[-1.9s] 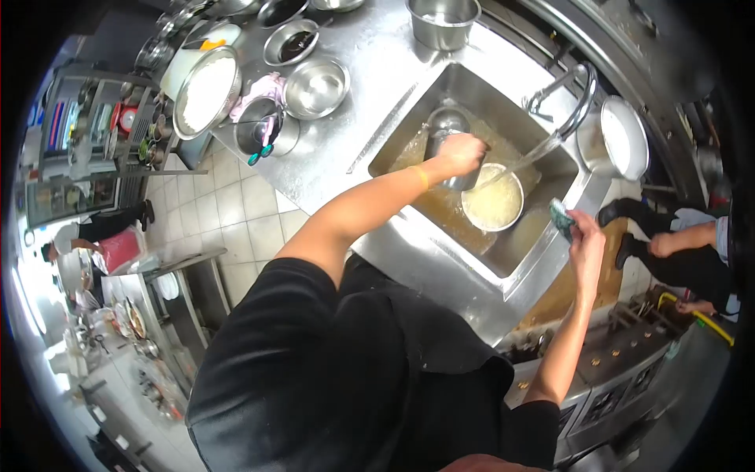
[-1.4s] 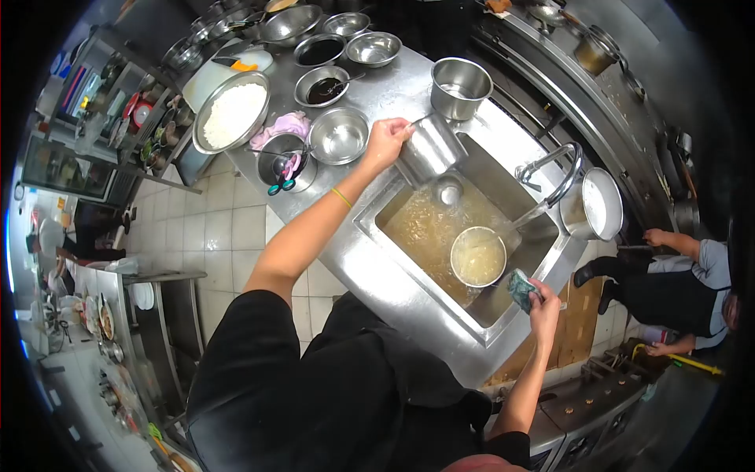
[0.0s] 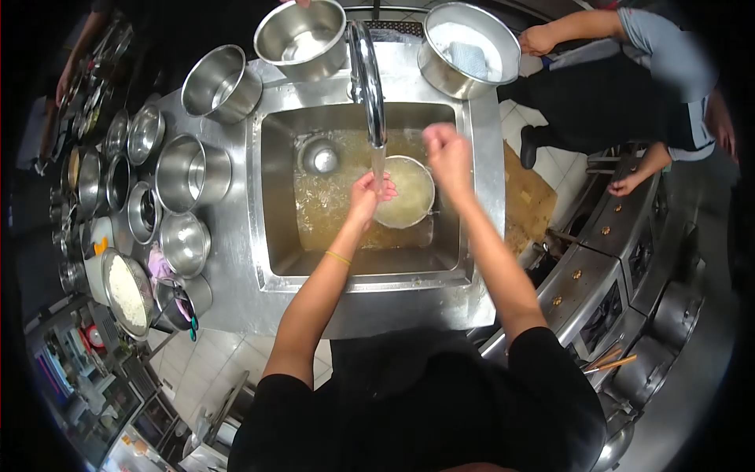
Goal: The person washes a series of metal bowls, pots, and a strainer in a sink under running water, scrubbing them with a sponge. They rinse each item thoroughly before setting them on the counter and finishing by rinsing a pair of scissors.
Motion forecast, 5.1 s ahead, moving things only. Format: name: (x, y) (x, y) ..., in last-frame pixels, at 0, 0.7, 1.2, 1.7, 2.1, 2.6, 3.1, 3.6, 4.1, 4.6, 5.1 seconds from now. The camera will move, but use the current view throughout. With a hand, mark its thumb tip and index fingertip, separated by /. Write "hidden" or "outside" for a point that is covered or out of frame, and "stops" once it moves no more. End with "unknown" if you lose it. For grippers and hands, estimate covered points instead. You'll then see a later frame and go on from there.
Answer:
steel pot: (301, 39) (299, 82) (356, 206) (363, 208) (358, 199) (386, 193) (333, 215) (372, 178) (367, 193) (376, 184) (396, 216)
green scrubbing sponge: (468, 59) (485, 31) (344, 199) (374, 190) (393, 185) (425, 204) (365, 212) hidden hidden hidden (407, 210)
left hand: (383, 182)/(385, 175) (315, 102)/(313, 98) (327, 193)/(344, 187) (340, 201)/(347, 194) (348, 187)/(349, 180) (387, 193)/(386, 189) (346, 202)/(346, 197) (390, 154)/(396, 142) (374, 161)/(371, 161) (360, 153)/(359, 153) (401, 204)/(390, 190)
right hand: (431, 129)/(431, 130) (482, 40)/(488, 22) (358, 215)/(346, 198) (394, 172)/(383, 176) (398, 186)/(404, 178) (427, 210)/(434, 198) (356, 209)/(358, 195) (396, 200)/(391, 195) (376, 221)/(376, 219) (367, 218)/(363, 203) (402, 225)/(402, 207)

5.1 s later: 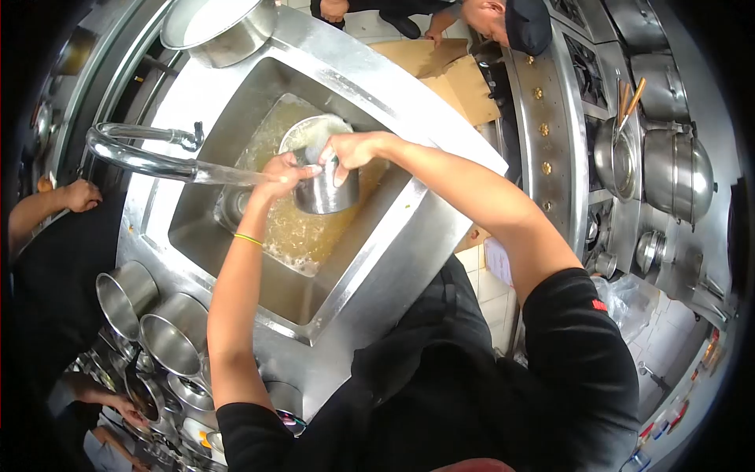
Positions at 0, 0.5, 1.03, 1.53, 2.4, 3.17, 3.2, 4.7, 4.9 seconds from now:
steel pot: (326, 181) (273, 202) (291, 220) (272, 224) hidden (315, 205) (312, 205) (254, 261) (159, 238)
left hand: (317, 169)/(300, 169) (276, 228)/(251, 219) (298, 236)/(275, 223) (301, 250)/(279, 231) unknown
right hand: (339, 181)/(324, 168) (289, 225)/(283, 228) (290, 229)/(290, 230) (269, 227)/(268, 227) unknown

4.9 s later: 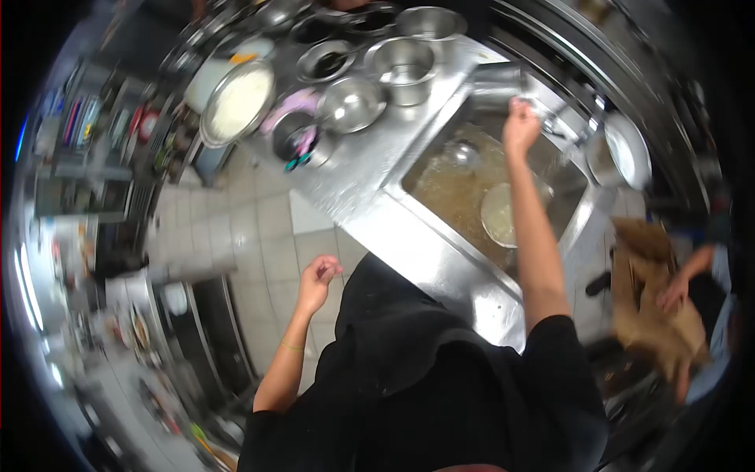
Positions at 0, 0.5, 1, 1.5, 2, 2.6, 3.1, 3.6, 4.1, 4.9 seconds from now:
steel pot: (498, 87) (507, 56) stops
green scrubbing sponge: hidden hidden hidden hidden hidden hidden hidden (519, 212) (599, 207) hidden
small steel bowl: (462, 153) (462, 153) (462, 153) (462, 153) (462, 153) (534, 176) (498, 206) (505, 180) (515, 212) (531, 217)
left hand: (333, 267)/(337, 261) (349, 383)/(346, 378) (330, 348)/(330, 345) (305, 253)/(308, 250) (450, 158)/(448, 159) (532, 169)/(531, 167) (501, 185)/(500, 184) (499, 172)/(500, 169) (505, 203)/(507, 202) (487, 188)/(494, 186)
right hand: (514, 99)/(510, 110) (492, 60)/(497, 50) (521, 173)/(517, 168) (523, 165)/(519, 167) (529, 190)/(526, 185) (626, 136)/(629, 136) (522, 190)/(520, 180) (529, 207)/(532, 198) (608, 213)/(616, 200) (510, 179)/(509, 172)

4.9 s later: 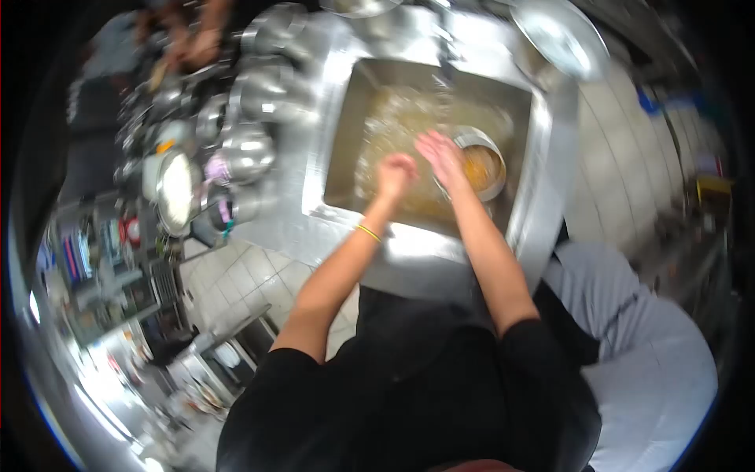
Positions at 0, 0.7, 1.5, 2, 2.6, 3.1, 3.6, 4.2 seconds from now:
small steel bowl: (478, 166) (482, 157) (467, 157) (394, 133) hidden hidden hidden hidden
left hand: (408, 161)/(413, 156) (455, 168)/(454, 152) (447, 163)/(441, 161) (374, 139)/(367, 130) (423, 153)/(426, 151) (423, 169)/(423, 175) (301, 283)/(304, 284) (294, 299)/(296, 299)
right hand: (434, 137)/(432, 128) (524, 158)/(521, 146) (550, 201)/(549, 188) (526, 191)/(520, 183) (432, 133)/(424, 132) (456, 87)/(453, 79) (461, 72)/(453, 77) (414, 173)/(421, 162)

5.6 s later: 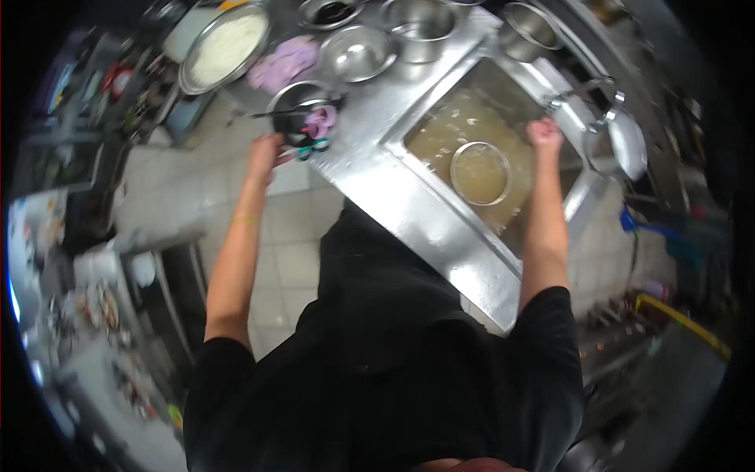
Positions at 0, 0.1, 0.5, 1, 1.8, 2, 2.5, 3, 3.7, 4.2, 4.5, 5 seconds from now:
steel pot holding scissors and utensils: (303, 116) (333, 128) (507, 164) (503, 165) (497, 166) (527, 188) (580, 180) (490, 159) (489, 174) (563, 173) (605, 181) (578, 198)
left hand: (282, 134)/(283, 138) (308, 145)/(309, 149) (495, 144)/(493, 137) (519, 169)/(524, 163) (516, 162)/(516, 167) (536, 187)/(537, 195) (580, 185)/(581, 195) (506, 162)/(501, 145) (504, 178)/(493, 178) (564, 171)/(560, 174) (607, 181)/(606, 190) (604, 214)/(596, 222)
right hand: (552, 118)/(548, 118) (558, 110)/(556, 110) (529, 157)/(523, 147) (519, 168)/(516, 163) (523, 164)/(523, 154) (540, 191)/(541, 171) (586, 200)/(592, 176) (518, 175)/(526, 154) (504, 181)/(510, 167) (570, 172)/(574, 157) (609, 175)/(612, 167) (599, 219)/(609, 206)

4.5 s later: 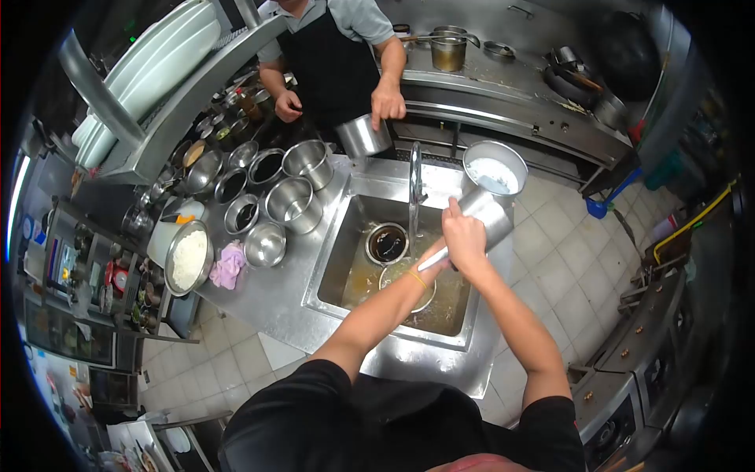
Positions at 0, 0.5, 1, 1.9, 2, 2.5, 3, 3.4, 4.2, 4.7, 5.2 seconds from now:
steel pot holding scissors and utensils: (481, 221) (476, 252) (505, 271) (275, 336) (241, 338) (173, 309) (184, 319) (181, 324) (189, 279) hidden hidden
left hand: (467, 224)/(471, 232) (487, 250)/(486, 262) (454, 212)/(435, 187) (232, 372)/(214, 349) (210, 375)/(195, 356) (152, 354)/(149, 347) (149, 321)/(150, 321) (172, 323)/(171, 324) (193, 305)/(196, 304) (202, 387)/(205, 389) (211, 350)/(209, 352)
right hand: (452, 222)/(453, 213) (497, 254)/(502, 235) (521, 280)/(534, 269) (245, 345)/(232, 328) (202, 356)/(190, 347) (142, 357)/(142, 356) (168, 311)/(164, 306) (177, 314)/(176, 309) (219, 372)/(222, 368) (218, 397)/(220, 391) (265, 370)/(266, 362)

